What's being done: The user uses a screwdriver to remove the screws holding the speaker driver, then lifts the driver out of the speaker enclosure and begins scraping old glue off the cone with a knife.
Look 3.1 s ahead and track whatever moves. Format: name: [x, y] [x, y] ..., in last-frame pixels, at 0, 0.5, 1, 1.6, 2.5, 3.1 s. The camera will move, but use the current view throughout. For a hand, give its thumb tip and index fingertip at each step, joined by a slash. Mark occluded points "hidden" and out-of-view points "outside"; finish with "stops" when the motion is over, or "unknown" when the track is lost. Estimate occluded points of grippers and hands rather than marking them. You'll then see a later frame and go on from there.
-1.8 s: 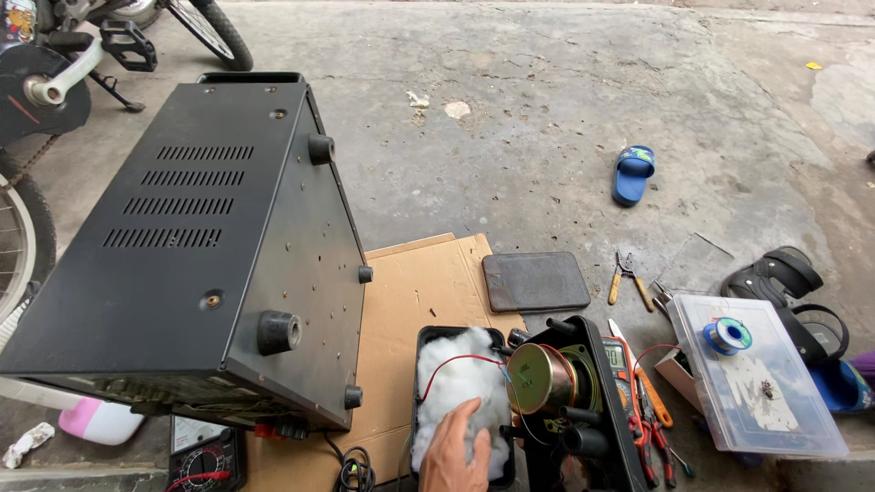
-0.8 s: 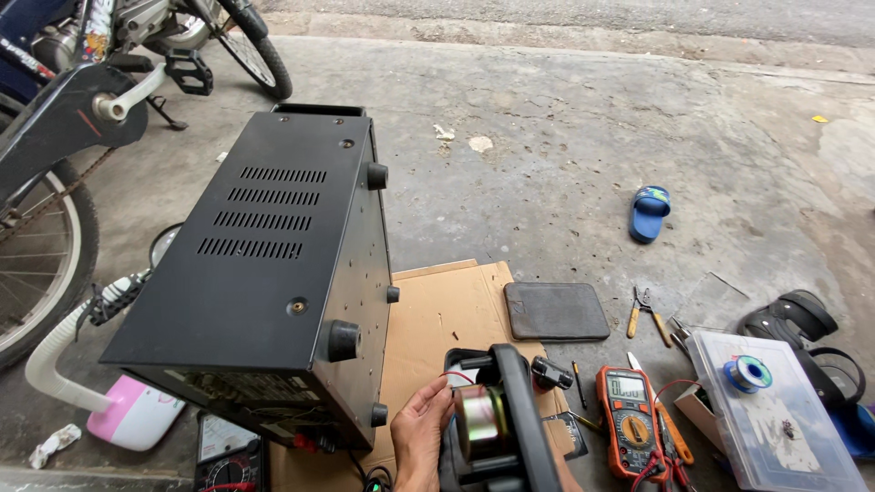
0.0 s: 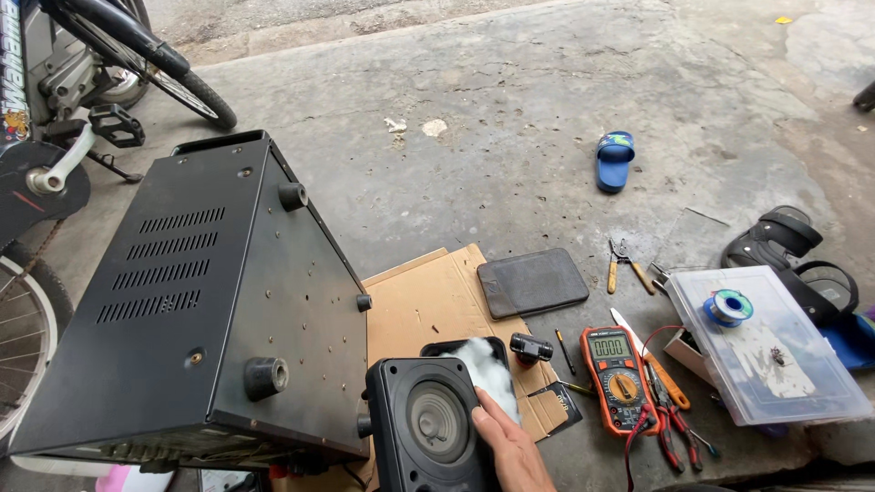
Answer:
black speaker front panel with driver: [429, 429] [431, 419] [433, 366] [440, 310] [448, 278] [448, 281]
round metal magnet cover cup: hidden hidden hidden [408, 314] [416, 276] [419, 278]
right hand: [477, 411]/[477, 389] [497, 423]/[509, 433] [478, 353]/[477, 340] [501, 269]/[473, 293] [477, 255]/[485, 275] [480, 261]/[500, 278]

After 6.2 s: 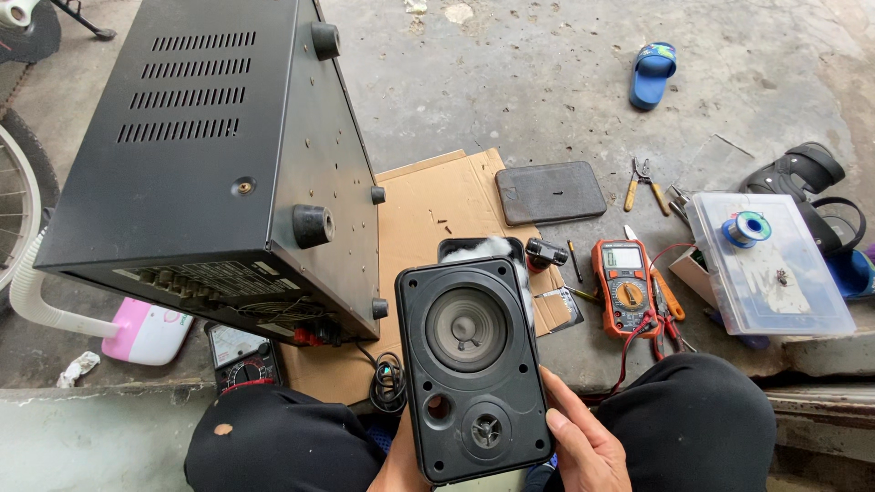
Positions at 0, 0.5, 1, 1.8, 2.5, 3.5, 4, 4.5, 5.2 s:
black speaker front panel with driver: [472, 369] [483, 368] [486, 354] [534, 249] [511, 258] [513, 274] [494, 272] [489, 271] [489, 264]
right hand: [551, 415]/[543, 373] [551, 415]/[547, 374] [553, 408]/[554, 361] [604, 294]/[605, 261] [575, 285]/[557, 294] [580, 295]/[559, 309] [511, 265]/[543, 243] [458, 264]/[493, 228] [468, 286]/[485, 234]

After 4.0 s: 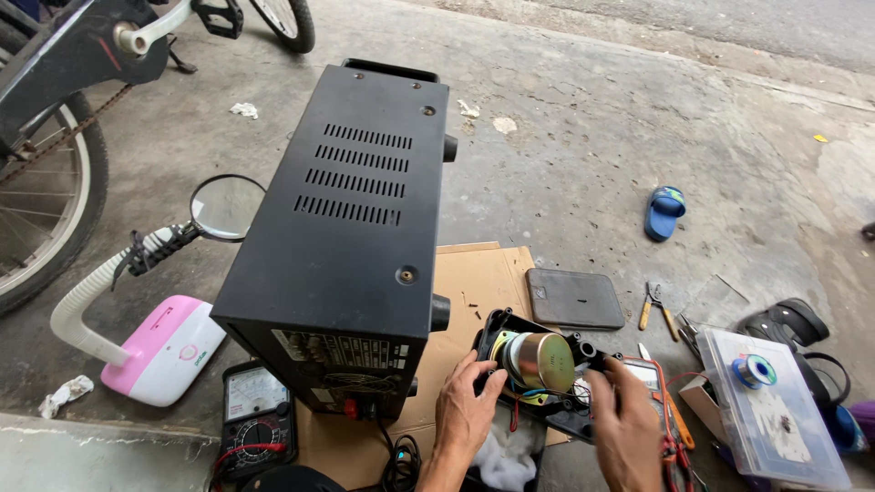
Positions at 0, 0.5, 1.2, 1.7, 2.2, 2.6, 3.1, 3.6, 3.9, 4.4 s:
round metal magnet cover cup: [544, 361] [548, 360] [548, 369] [631, 340] [667, 385] [671, 389] [665, 392] [663, 390] [659, 392] [635, 389]
left hand: [502, 374]/[494, 367] [503, 383]/[494, 375] [500, 390]/[488, 382] [498, 386]/[488, 380] [525, 420]/[507, 400] [524, 416]/[518, 405] [507, 431]/[529, 416] [503, 446]/[518, 434] [517, 411]/[511, 431] [497, 399]/[500, 400]
right hand: [586, 379]/[606, 360] [526, 365]/[553, 334] [529, 388]/[547, 338] [665, 340]/[637, 323] [711, 379]/[646, 362] [715, 390]/[647, 367] [711, 391]/[648, 368] [707, 387]/[650, 367] [697, 387]/[657, 369] [671, 384]/[621, 368]

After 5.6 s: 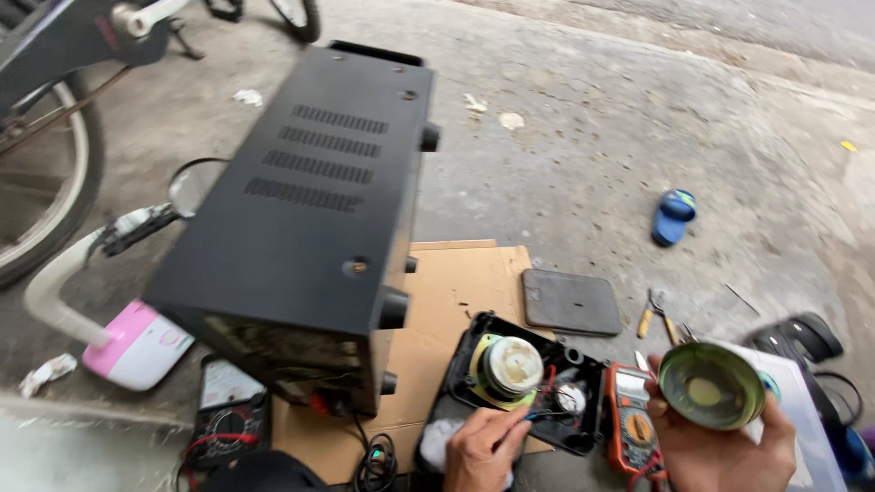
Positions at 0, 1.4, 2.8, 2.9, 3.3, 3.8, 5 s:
round metal magnet cover cup: [710, 387] [785, 407] [756, 402] [751, 402] [737, 399] [726, 396] [693, 378]
left hand: [528, 424]/[528, 405] [570, 388]/[560, 381] [535, 489]/[543, 463] [534, 490]/[542, 462] [519, 476]/[523, 464] [516, 475]/[517, 463] [507, 469]/[464, 426]
right hand: [761, 393]/[693, 357] [845, 421]/[764, 377] [805, 410]/[737, 372] [800, 409]/[733, 372] [784, 405]/[711, 370] [772, 402]/[706, 365] [712, 365]/[658, 355]

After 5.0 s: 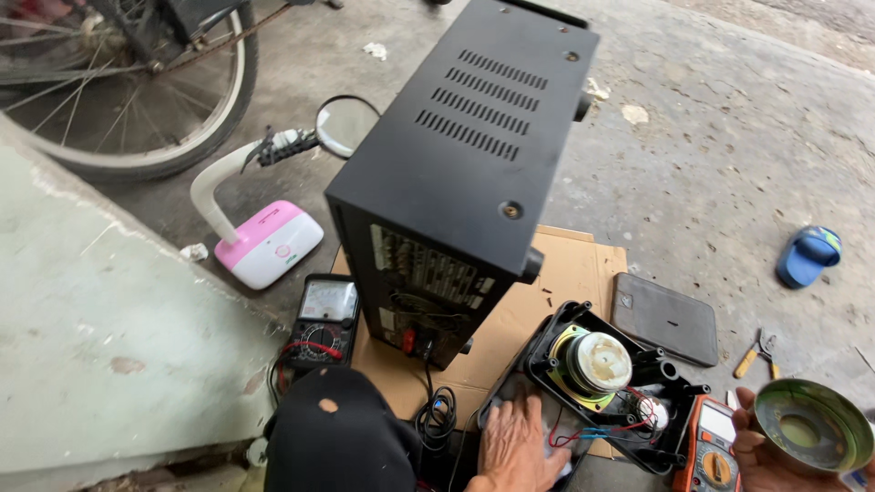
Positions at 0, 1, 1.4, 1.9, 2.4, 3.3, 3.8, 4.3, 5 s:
black speaker front panel with driver: [612, 385] [612, 385] [612, 385] [619, 386] [617, 381] [614, 381] [637, 385] [625, 391] [625, 391]
round metal magnet cover cup: [812, 428] [848, 441] [866, 451] outside outside outside outside [582, 481] outside
left hand: [571, 455]/[533, 401] [596, 433]/[603, 371] [628, 419]/[622, 355] [618, 401]/[644, 340] [628, 399]/[642, 342] [640, 380]/[635, 340] [664, 369]/[644, 336] outside/[567, 445] outside/[492, 465]
right hand: [845, 420]/[769, 393] outside/[826, 407] outside/[844, 412] outside/[869, 419] outside outside outside/[856, 433] [603, 475]/[576, 455] outside/[519, 489]

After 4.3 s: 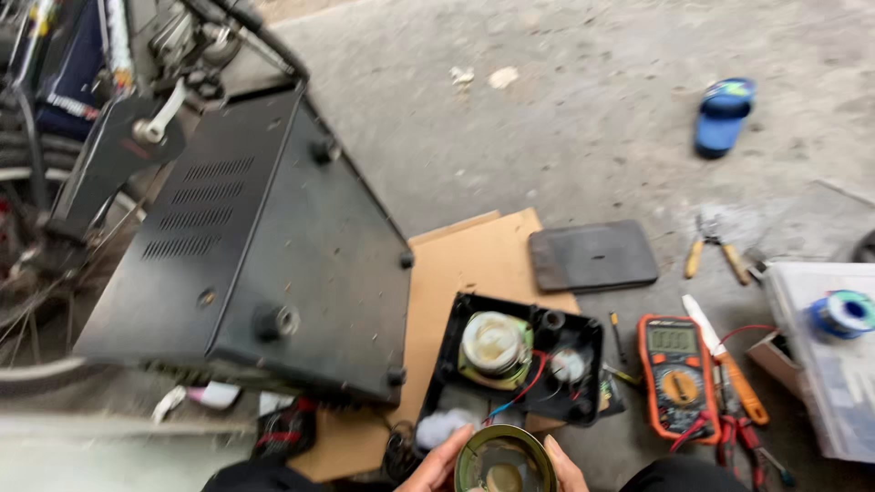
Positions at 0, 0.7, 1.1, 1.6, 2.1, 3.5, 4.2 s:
round metal magnet cover cup: [503, 465] outside outside outside outside outside outside
left hand: outside/[458, 441] outside/[400, 490] outside/[400, 486] outside/[405, 488] outside/[402, 485] outside outside/[382, 476]
right hand: [542, 445]/[525, 434] outside outside outside outside outside outside/[437, 491]

